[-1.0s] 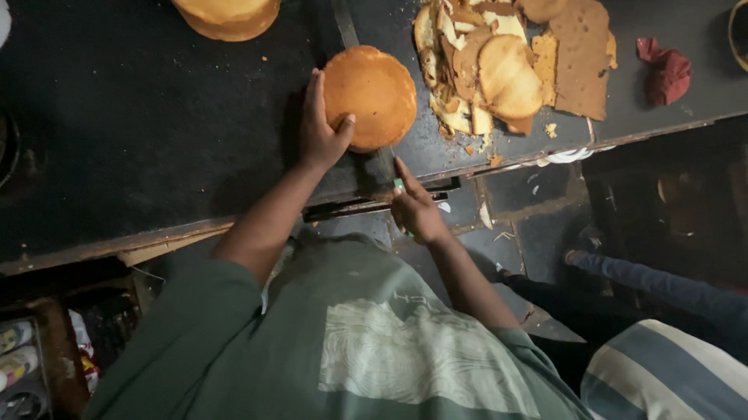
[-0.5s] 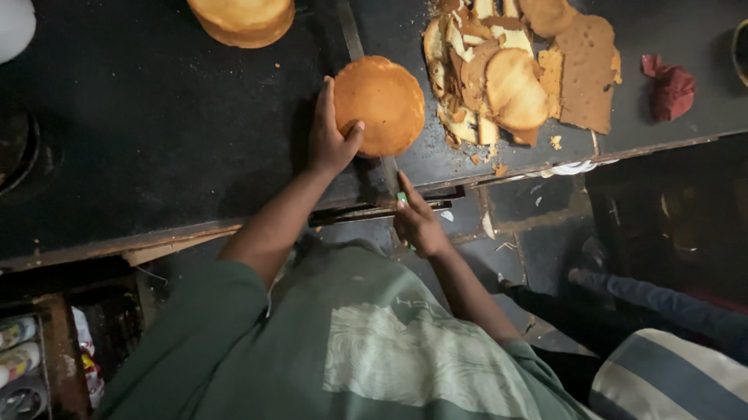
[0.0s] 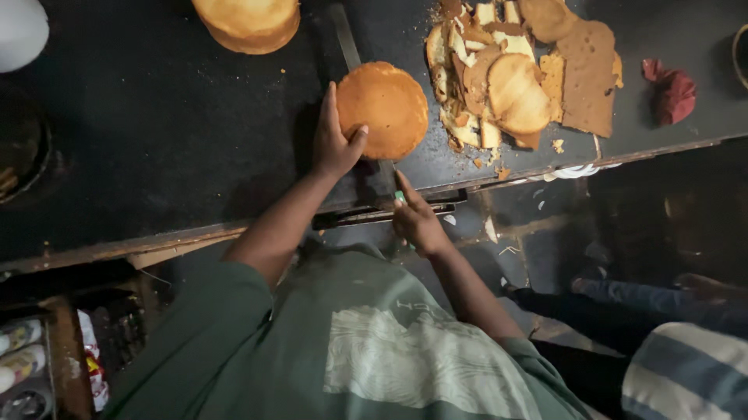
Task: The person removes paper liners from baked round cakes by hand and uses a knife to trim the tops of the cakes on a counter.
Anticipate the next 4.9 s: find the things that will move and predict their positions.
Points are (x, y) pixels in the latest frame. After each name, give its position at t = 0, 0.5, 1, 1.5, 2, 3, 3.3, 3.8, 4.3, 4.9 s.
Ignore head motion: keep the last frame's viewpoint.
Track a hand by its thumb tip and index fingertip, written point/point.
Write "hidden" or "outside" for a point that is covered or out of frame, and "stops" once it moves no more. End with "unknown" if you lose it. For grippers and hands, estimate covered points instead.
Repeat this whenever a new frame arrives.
long knife with green handle: (386, 167) (379, 170) (372, 164) (365, 157) (380, 172) (408, 145) (397, 146) (383, 148) (357, 147) (458, 141)
left hand: (362, 129)/(331, 85) (362, 130)/(327, 87) (359, 125)/(321, 87) (355, 116)/(313, 84) (291, 126)/(275, 112) (329, 145)/(320, 123) (330, 145)/(321, 121) (337, 147)/(325, 119) (338, 148)/(326, 119) (328, 116)/(311, 112)
right hand: (396, 204)/(397, 176) (393, 208)/(393, 178) (393, 212)/(392, 181) (392, 222)/(390, 189) (410, 238)/(404, 208) (421, 220)/(424, 190) (420, 219)/(420, 189) (409, 227)/(409, 195) (393, 229)/(391, 197) (445, 236)/(461, 204)

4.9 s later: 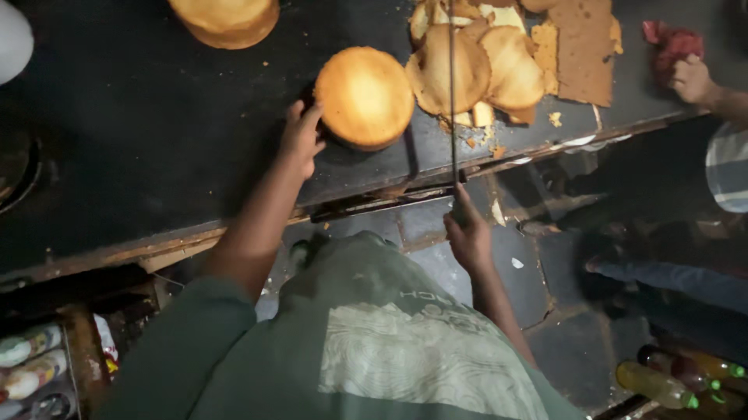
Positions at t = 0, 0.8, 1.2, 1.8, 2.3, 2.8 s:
long knife with green handle: (453, 123) (478, 139) (412, 145) (405, 120) (416, 160) (475, 129)
round golden cake: (363, 97) (363, 97) (363, 97) (332, 82) (335, 81) (349, 57)
left hand: (319, 106)/(302, 103) (394, 189)/(391, 185) (257, 111)/(260, 115) (326, 117)/(325, 124) (315, 87)/(296, 87) (366, 108)/(358, 54)
right hand: (446, 220)/(460, 187) (457, 233)/(470, 202) (437, 217)/(434, 192) (429, 194)/(427, 169) (453, 239)/(450, 210) (476, 222)/(483, 192)

